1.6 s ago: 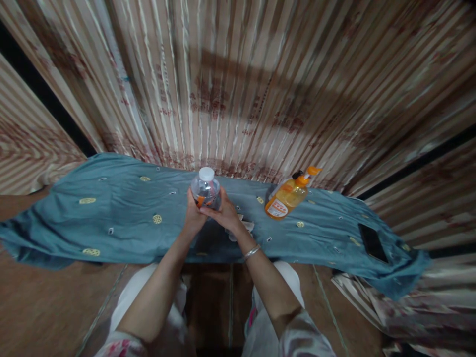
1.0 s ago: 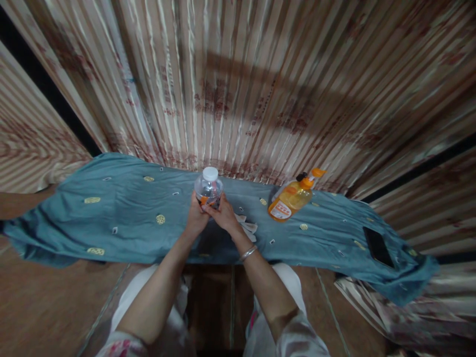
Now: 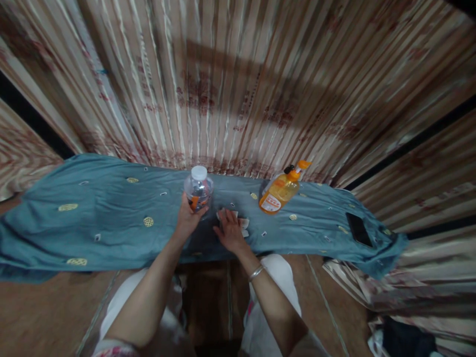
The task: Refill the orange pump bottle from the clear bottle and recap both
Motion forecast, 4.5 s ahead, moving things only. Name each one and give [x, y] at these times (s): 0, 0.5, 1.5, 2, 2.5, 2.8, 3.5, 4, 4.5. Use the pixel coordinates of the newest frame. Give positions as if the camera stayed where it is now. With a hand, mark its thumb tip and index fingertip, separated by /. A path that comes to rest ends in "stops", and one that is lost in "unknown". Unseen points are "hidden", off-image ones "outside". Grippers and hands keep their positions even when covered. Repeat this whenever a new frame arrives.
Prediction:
clear plastic bottle with white cap: [199, 190] [196, 191] [197, 191] [203, 188] [213, 185] [221, 185] [202, 189] [196, 192] [192, 199]
small white cloth: [239, 224] [225, 216] [226, 223] [239, 228] [239, 228] [239, 228] [239, 228] [222, 234] [227, 228]
left hand: [207, 207]/[194, 191] [206, 206]/[193, 192] [208, 206]/[196, 193] [212, 205]/[199, 190] [217, 204]/[203, 185] [219, 204]/[208, 186] [209, 205]/[197, 189] [205, 207]/[194, 194] [203, 213]/[191, 203]
right hand: [215, 226]/[217, 212] [221, 221]/[214, 212] [225, 229]/[221, 216] [202, 216]/[216, 191] [209, 204]/[218, 188] [213, 204]/[223, 195] [198, 212]/[206, 196] [225, 240]/[215, 230] [222, 233]/[216, 220]

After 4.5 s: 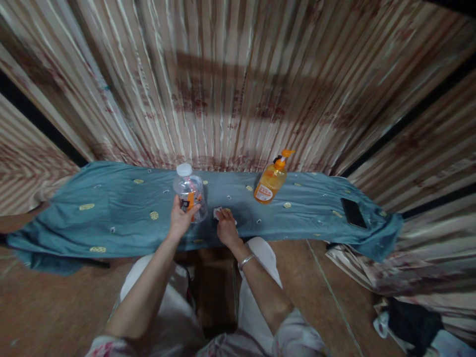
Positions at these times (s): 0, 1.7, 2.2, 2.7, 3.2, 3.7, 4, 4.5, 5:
clear plastic bottle with white cap: [190, 192] [196, 198] [213, 195] [246, 197] [268, 194] [272, 198] stops
left hand: [200, 204]/[189, 197] [204, 213]/[190, 198] unknown
right hand: [220, 223]/[214, 212] [196, 220]/[208, 197] [213, 215]/[221, 196] [243, 214]/[250, 199] [261, 213]/[268, 201] [266, 215]/[271, 201] [266, 215]/[270, 202] [265, 215]/[269, 205] [265, 217]/[275, 201]

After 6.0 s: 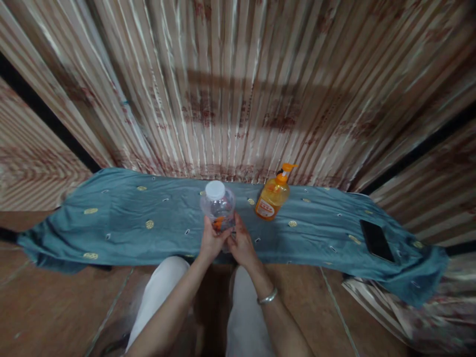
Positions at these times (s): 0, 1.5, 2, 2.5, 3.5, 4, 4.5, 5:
clear plastic bottle with white cap: [219, 210] [188, 204] stops
black smartphone: [376, 240] [376, 240] [373, 237] [368, 263] [186, 306] [198, 321] [202, 324] [202, 323]
right hand: [232, 235]/[236, 212] [333, 240]/[343, 235] [364, 240]/[385, 247] [370, 265]/[376, 267] [200, 355]/[222, 296] outside/[214, 298] outside/[217, 303] outside/[219, 304]

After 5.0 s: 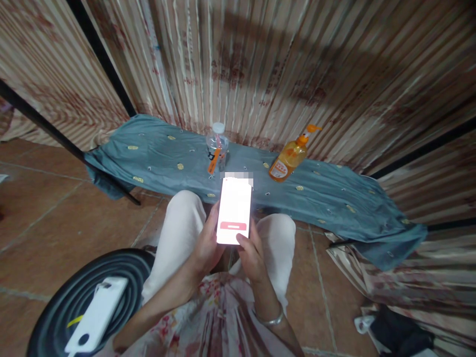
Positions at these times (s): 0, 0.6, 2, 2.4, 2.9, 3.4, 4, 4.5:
black smartphone: [234, 209] [236, 211] [241, 211] [242, 209] [241, 209] [241, 211] [243, 213] [246, 215]
left hand: [225, 209]/[230, 199] [221, 207]/[232, 200] [225, 207]/[235, 199] [226, 206]/[236, 199] [224, 207]/[234, 199] [225, 209]/[234, 200] [226, 211]/[237, 202] [227, 212]/[239, 204]
right hand: [236, 234]/[240, 212] [242, 229]/[246, 205] [249, 227]/[246, 206] [247, 226]/[245, 205] [245, 225]/[245, 206] [247, 227]/[245, 208] [256, 214]/[251, 199] [259, 211]/[251, 202]

